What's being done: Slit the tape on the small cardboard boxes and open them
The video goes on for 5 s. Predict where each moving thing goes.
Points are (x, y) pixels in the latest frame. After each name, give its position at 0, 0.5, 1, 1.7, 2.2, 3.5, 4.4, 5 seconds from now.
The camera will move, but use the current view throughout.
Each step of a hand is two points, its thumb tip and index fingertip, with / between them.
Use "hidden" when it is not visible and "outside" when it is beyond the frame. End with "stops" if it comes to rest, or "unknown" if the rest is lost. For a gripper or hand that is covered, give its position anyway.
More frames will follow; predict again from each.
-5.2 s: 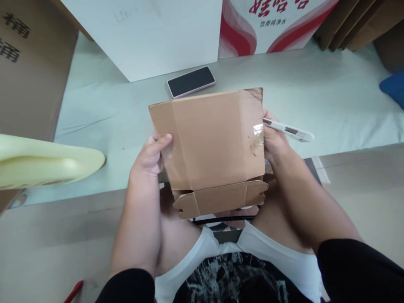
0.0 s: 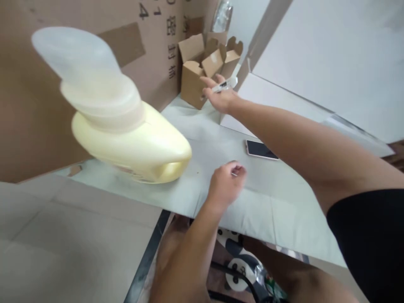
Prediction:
white utility knife: (222, 86) (260, 100) outside (401, 238) outside outside outside outside
small taped cardboard box: (198, 74) (217, 88) (310, 197) (333, 195) (333, 201) (364, 210) (367, 217) (359, 217)
left hand: (243, 170)/(244, 176) (221, 155)/(220, 155) (248, 161)/(248, 147) (289, 175)/(282, 166) (285, 168)/(273, 153) unknown
right hand: (202, 89)/(198, 81) (240, 86)/(228, 86) (402, 230)/(346, 208) (380, 215)/(342, 183) outside/(357, 206) outside/(354, 201) outside/(360, 245) (388, 238)/(348, 242)

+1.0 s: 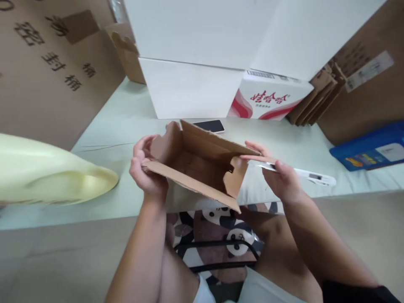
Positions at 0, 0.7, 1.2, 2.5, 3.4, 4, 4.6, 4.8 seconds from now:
white utility knife: (295, 173) (292, 166) (290, 174) (301, 167) (298, 185) stops
small taped cardboard box: (197, 164) (224, 154) (225, 158) (259, 155) (251, 161) stops
left hand: (130, 153)/(149, 138) (167, 152)/(182, 144) (191, 144)/(178, 134) unknown
right hand: (276, 161)/(245, 160) (277, 153)/(253, 137) (286, 166)/(255, 154) (302, 152)/(261, 149) (274, 171)/(262, 186) (266, 172)/(257, 187) (267, 171)/(262, 187) (268, 171)/(261, 187)

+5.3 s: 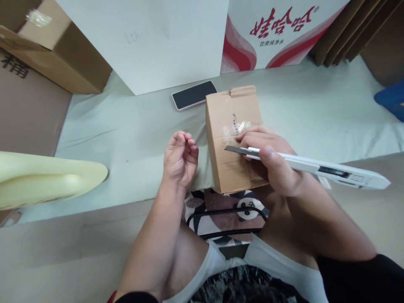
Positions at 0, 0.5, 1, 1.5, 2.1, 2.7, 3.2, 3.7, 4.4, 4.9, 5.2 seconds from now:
white utility knife: (308, 166) (308, 165) (308, 166) (308, 166) (308, 168) (309, 168) (307, 167) (305, 166) (324, 140) (313, 145) (313, 141)
left hand: (184, 127)/(182, 136) (191, 137)/(179, 136) (191, 132)/(180, 131) (190, 167)/(183, 162) (223, 223)/(240, 215) (220, 208)/(236, 207) (217, 206)/(231, 208) (219, 206)/(217, 211) (234, 186)/(246, 160) (241, 192)/(248, 168) (241, 191)/(247, 169)
right hand: (260, 147)/(256, 166) (261, 146)/(256, 166) (263, 146)/(256, 167) (261, 148)/(256, 166) (264, 149)/(256, 165) (263, 150)/(255, 165) (264, 150)/(254, 166) (264, 151)/(253, 166) (281, 130)/(284, 133) (258, 132)/(264, 138) (255, 130)/(262, 138)

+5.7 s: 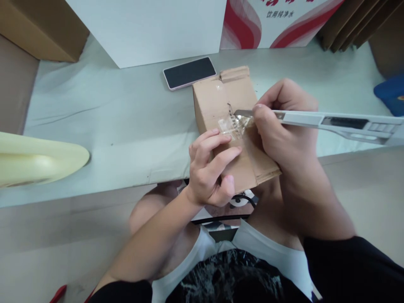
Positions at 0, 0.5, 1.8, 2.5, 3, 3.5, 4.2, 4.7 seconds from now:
white utility knife: (319, 121) (323, 121) (324, 122) (327, 113) (327, 112) (338, 105) (313, 144) (254, 169)
small taped cardboard box: (235, 128) (236, 128) (235, 129) (236, 129) (235, 129) (237, 129) (231, 129) (207, 112)
left hand: (231, 177)/(241, 154) (230, 177)/(241, 154) (230, 176)/(237, 155) (230, 176)/(239, 154) (230, 176)/(237, 154) (228, 176)/(237, 149) (243, 215)/(238, 176) (188, 152)/(179, 138)
right hand: (252, 109)/(261, 118) (251, 106)/(258, 117) (245, 116)/(257, 123) (250, 119)/(261, 125) (252, 125)/(262, 130) (263, 122)/(279, 130) (255, 123)/(263, 119) (223, 167)/(230, 154)

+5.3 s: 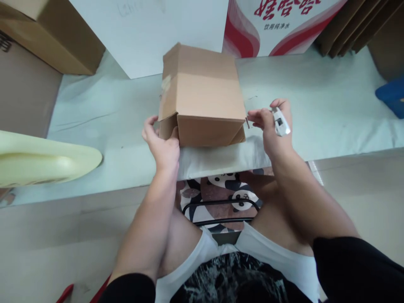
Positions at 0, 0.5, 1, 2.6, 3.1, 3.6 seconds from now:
white utility knife: (280, 123) (262, 130) (262, 130) (314, 113) (302, 120) (289, 127)
small taped cardboard box: (202, 97) (200, 92) (207, 94) (197, 117) (203, 134) (209, 149)
left hand: (177, 126)/(154, 118) (180, 126)/(180, 120) (187, 124)/(184, 124) (154, 116)/(155, 126) unknown
right hand: (260, 106)/(267, 110) (241, 129)/(256, 116) (240, 125)/(256, 114) (287, 96)/(284, 102) unknown

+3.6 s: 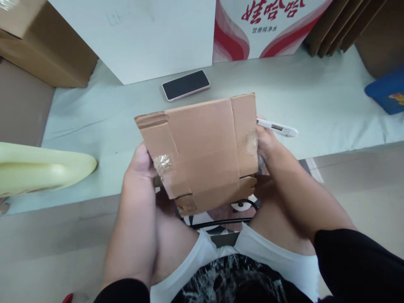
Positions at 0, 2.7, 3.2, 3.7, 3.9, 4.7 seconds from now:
white utility knife: (278, 128) (311, 132) (152, 82) (32, 44) (86, 76) (310, 242)
small taped cardboard box: (203, 151) (328, 17) stops
small cardboard box with open flaps: (50, 45) (50, 45) (50, 45) (44, 42) (88, 79) (196, 153)
right hand: (241, 121)/(240, 121) (260, 112)/(263, 105) unknown

